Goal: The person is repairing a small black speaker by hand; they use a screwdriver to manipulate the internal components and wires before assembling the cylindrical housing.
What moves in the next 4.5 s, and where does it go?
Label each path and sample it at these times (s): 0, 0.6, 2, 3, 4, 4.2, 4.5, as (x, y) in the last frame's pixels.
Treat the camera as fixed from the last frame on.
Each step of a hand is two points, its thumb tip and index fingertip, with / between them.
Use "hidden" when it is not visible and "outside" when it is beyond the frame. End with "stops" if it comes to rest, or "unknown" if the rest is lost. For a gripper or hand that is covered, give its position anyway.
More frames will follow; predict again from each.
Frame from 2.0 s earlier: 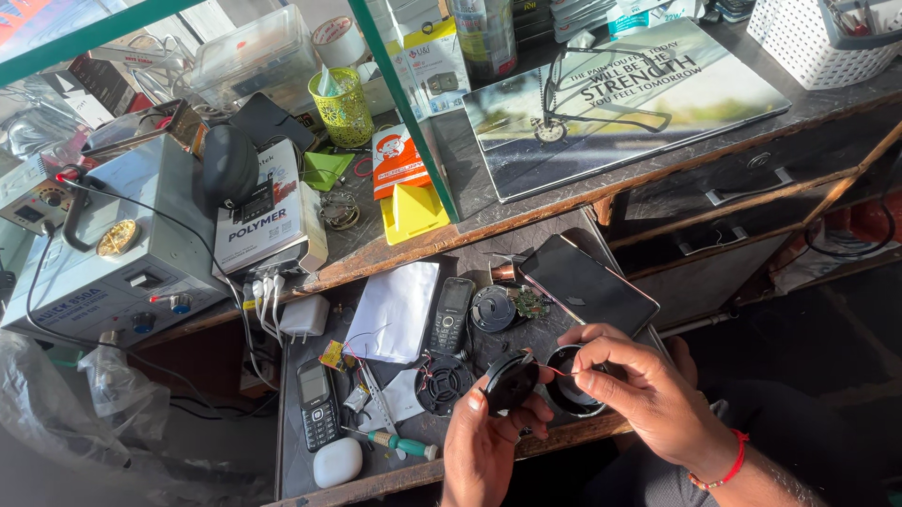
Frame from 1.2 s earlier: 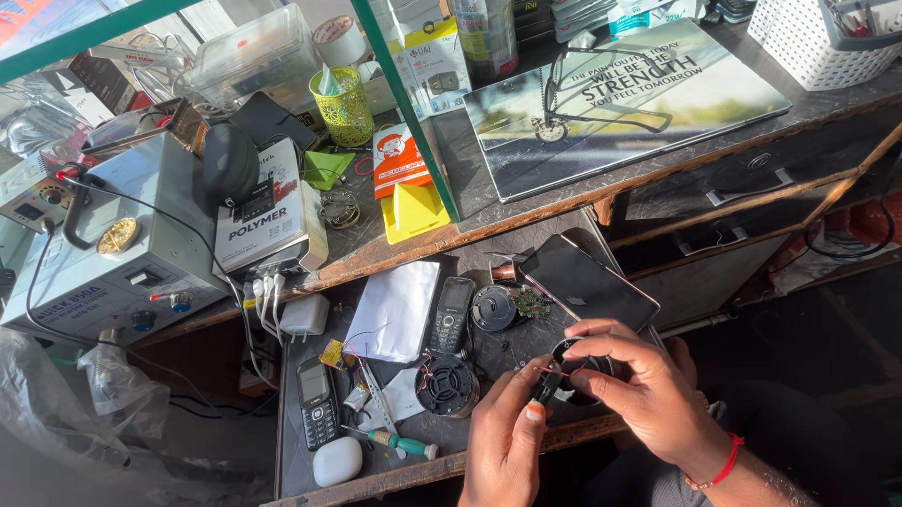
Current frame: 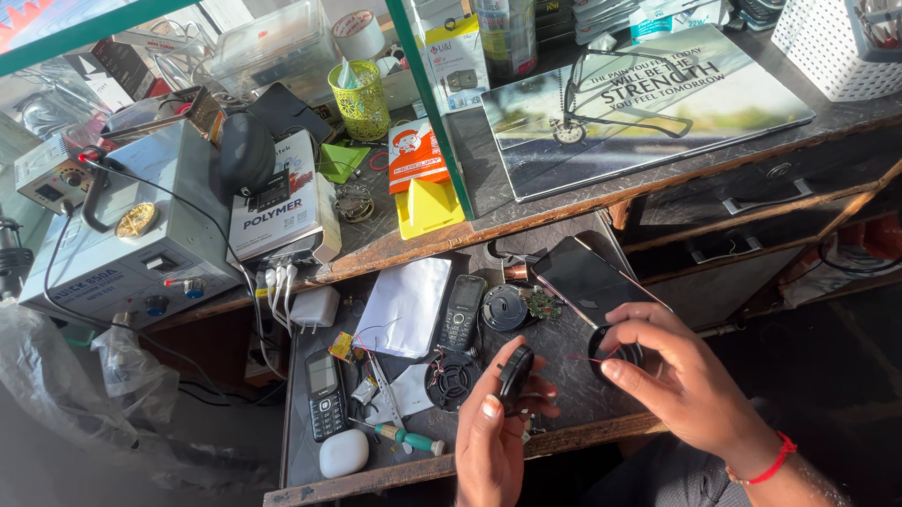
round black speaker end plate: (514, 376) (530, 373) (578, 404) (577, 412) (578, 412) (575, 401) (577, 404)
black cylindrical speaker housing: (615, 353) (603, 382) (604, 399) (599, 407) (602, 407) (599, 396) (597, 399)
left hand: (487, 394)/(516, 344) (507, 394)/(528, 344) (603, 459)/(555, 360) (588, 466)/(563, 364) (609, 451)/(572, 370) (604, 445)/(567, 372) (606, 447)/(564, 369)
right hand: (608, 367)/(605, 355) (598, 378)/(591, 376) (615, 354)/(578, 362) (600, 361)/(575, 367) (609, 366)/(577, 366) (609, 366)/(581, 362) (603, 368)/(581, 359)

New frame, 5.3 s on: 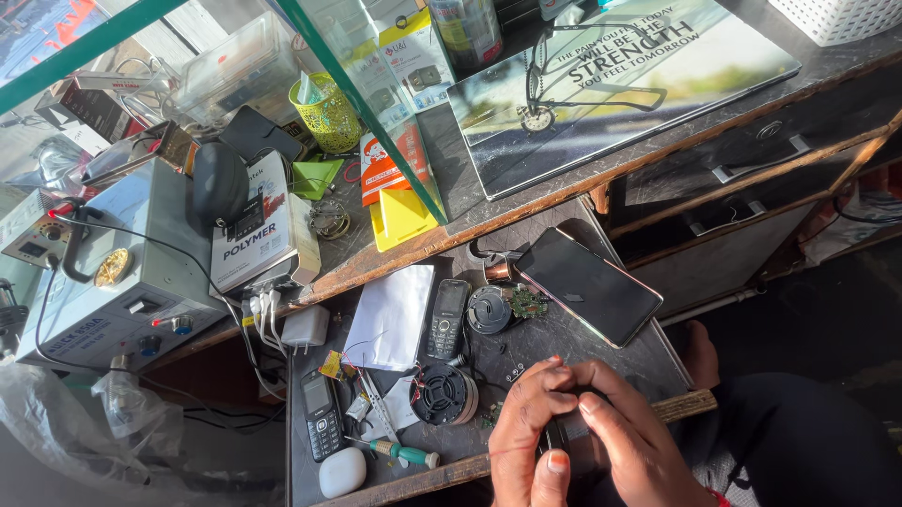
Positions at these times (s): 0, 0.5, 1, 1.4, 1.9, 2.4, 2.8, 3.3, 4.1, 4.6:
round black speaker end plate: (552, 438) (551, 442) (547, 437) (549, 444) (547, 463) (548, 459) (551, 454) (558, 440) (553, 449) (552, 455)
black cylindrical speaker housing: (579, 438) (586, 434) (577, 431) (577, 437) (578, 456) (581, 452) (586, 445) (595, 434) (588, 438) (586, 443)
left hand: (555, 455)/(572, 400) (545, 455)/(575, 414) (558, 469)/(549, 380) (559, 478)/(554, 396) (559, 496)/(557, 418) (556, 497)/(554, 414) outside/(549, 404) outside/(509, 377) outside/(543, 396) outside/(541, 406)
right hand: (592, 397)/(558, 382) (589, 421)/(568, 395) (594, 389)/(552, 385) (582, 407)/(550, 403) (558, 471)/(547, 397) (575, 457)/(552, 389) (586, 385)/(541, 387) (593, 379)/(556, 387) (585, 382)/(550, 390) (592, 390)/(548, 392)

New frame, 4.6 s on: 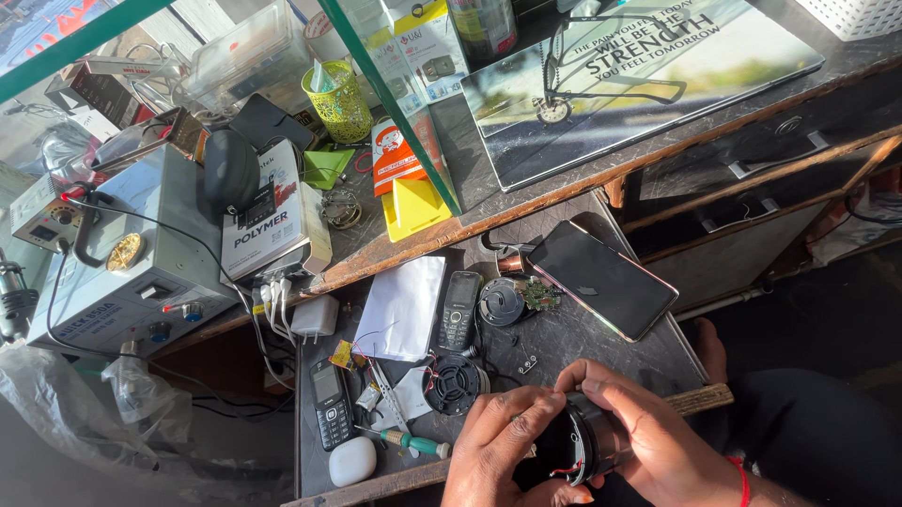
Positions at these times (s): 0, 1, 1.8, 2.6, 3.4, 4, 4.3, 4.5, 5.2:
round black speaker end plate: (567, 446) (561, 431) (554, 437) (555, 446) (553, 437) (552, 423) (540, 426) (537, 423) (546, 427)
black cylindrical speaker housing: (599, 437) (593, 426) (594, 430) (596, 443) (593, 434) (593, 422) (575, 420) (569, 418) (580, 425)
left hand: (589, 505)/(556, 398) (583, 496)/(544, 390) (592, 504)/(529, 376) (544, 423)/(532, 385) (573, 500)/(532, 377) (593, 470)/(539, 365) (585, 460)/(525, 367) (588, 489)/(514, 364) (579, 471)/(538, 373)
right hand: (607, 384)/(561, 386) (601, 379)/(571, 384) (600, 379)/(560, 388) (594, 387)/(549, 399) (601, 395)/(562, 387) (602, 380)/(571, 368) (585, 399)/(560, 370) (578, 446)/(568, 423) (628, 401)/(620, 409)

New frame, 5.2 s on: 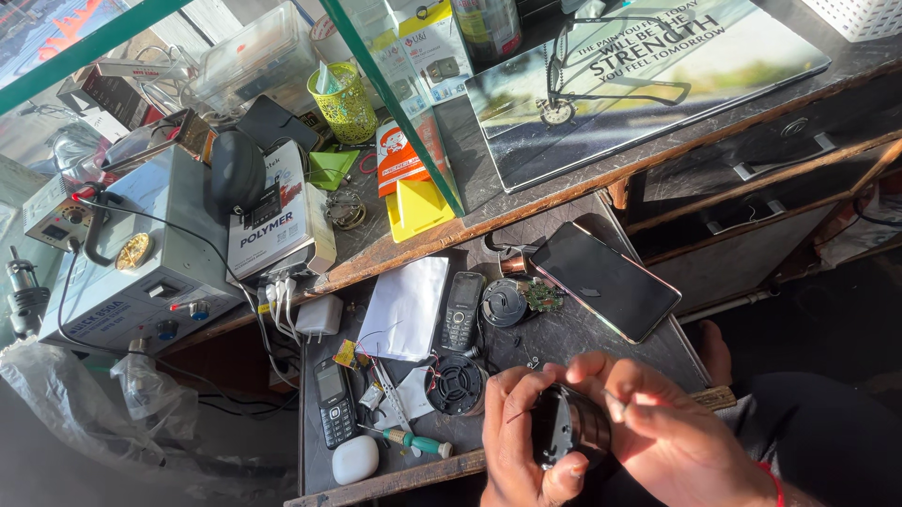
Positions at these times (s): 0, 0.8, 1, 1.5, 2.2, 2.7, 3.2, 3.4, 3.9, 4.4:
round black speaker end plate: (551, 427) (530, 428) (529, 429) (535, 427) (547, 429) (568, 452) (570, 445) (577, 449) (588, 440) (592, 437)
left hand: (584, 471)/(543, 373) (565, 464)/(515, 370) (565, 466)/(512, 370) (578, 481)/(526, 377) (593, 487)/(543, 384) (621, 491)/(552, 401) (624, 477)/(538, 390) (614, 475)/(526, 400) (567, 502)/(536, 411) (546, 491)/(528, 392)
right hand: (633, 402)/(625, 410) (590, 416)/(559, 380) (573, 458)/(532, 385) (574, 455)/(541, 378) (595, 446)/(548, 376) (624, 438)/(562, 381) (627, 441)/(572, 380) (626, 446)/(579, 380) (629, 439)/(592, 367) (634, 436)/(605, 363)

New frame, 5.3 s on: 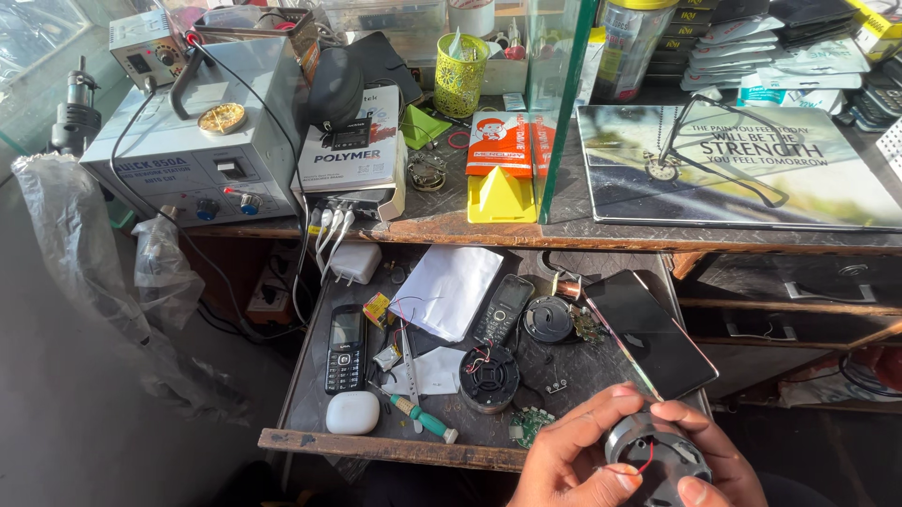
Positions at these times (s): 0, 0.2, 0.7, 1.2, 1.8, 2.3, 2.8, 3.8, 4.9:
round black speaker end plate: (662, 470) (692, 474) (686, 463) (687, 485) (660, 506) hidden hidden hidden hidden
black cylindrical speaker housing: (648, 452) (661, 460) (659, 453) (668, 463) (657, 473) (649, 471) (613, 477) (620, 470) (587, 456)
left hand: (633, 472)/(633, 405) (669, 484)/(639, 410) (697, 501)/(639, 401) outside/(663, 424) (647, 496)/(639, 412) (620, 497)/(623, 425) (590, 462)/(606, 416) (612, 458)/(608, 411) (563, 405)/(585, 406)
right hand: (689, 471)/(657, 410) (721, 471)/(661, 415) (721, 439)/(659, 408) (731, 454)/(670, 418) (642, 500)/(650, 453) (634, 506)/(665, 441) (589, 489)/(612, 434) (588, 478)/(616, 430) outside/(596, 416)

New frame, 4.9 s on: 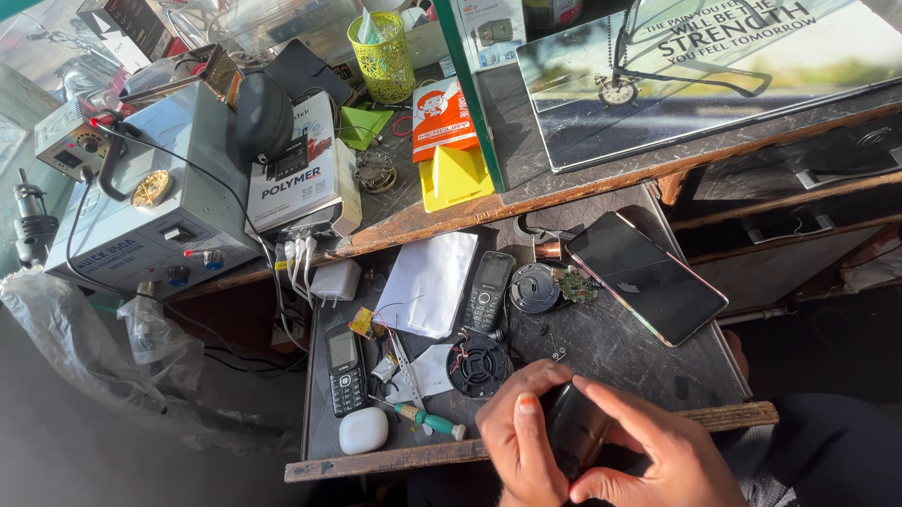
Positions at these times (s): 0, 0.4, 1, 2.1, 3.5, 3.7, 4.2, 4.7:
round black speaker end plate: hidden (567, 406) (576, 403) (565, 400) (572, 396) (574, 396) (580, 402) (588, 407)
black cylindrical speaker housing: (575, 428) (577, 387) (606, 391) (611, 394) (623, 409) stops
left hand: (525, 392)/(560, 379) (538, 404)/(539, 327) (616, 460)/(561, 349) (588, 450)/(554, 346) (567, 429)/(574, 354) (565, 433)/(577, 355) (577, 447)/(582, 356) (610, 466)/(580, 354)
right hand: (576, 487)/(585, 379) (605, 439)/(589, 358) (621, 431)/(597, 343) (623, 432)/(600, 348) (623, 446)/(614, 367) (621, 448)/(615, 369) (626, 452)/(617, 368) (643, 455)/(613, 367)

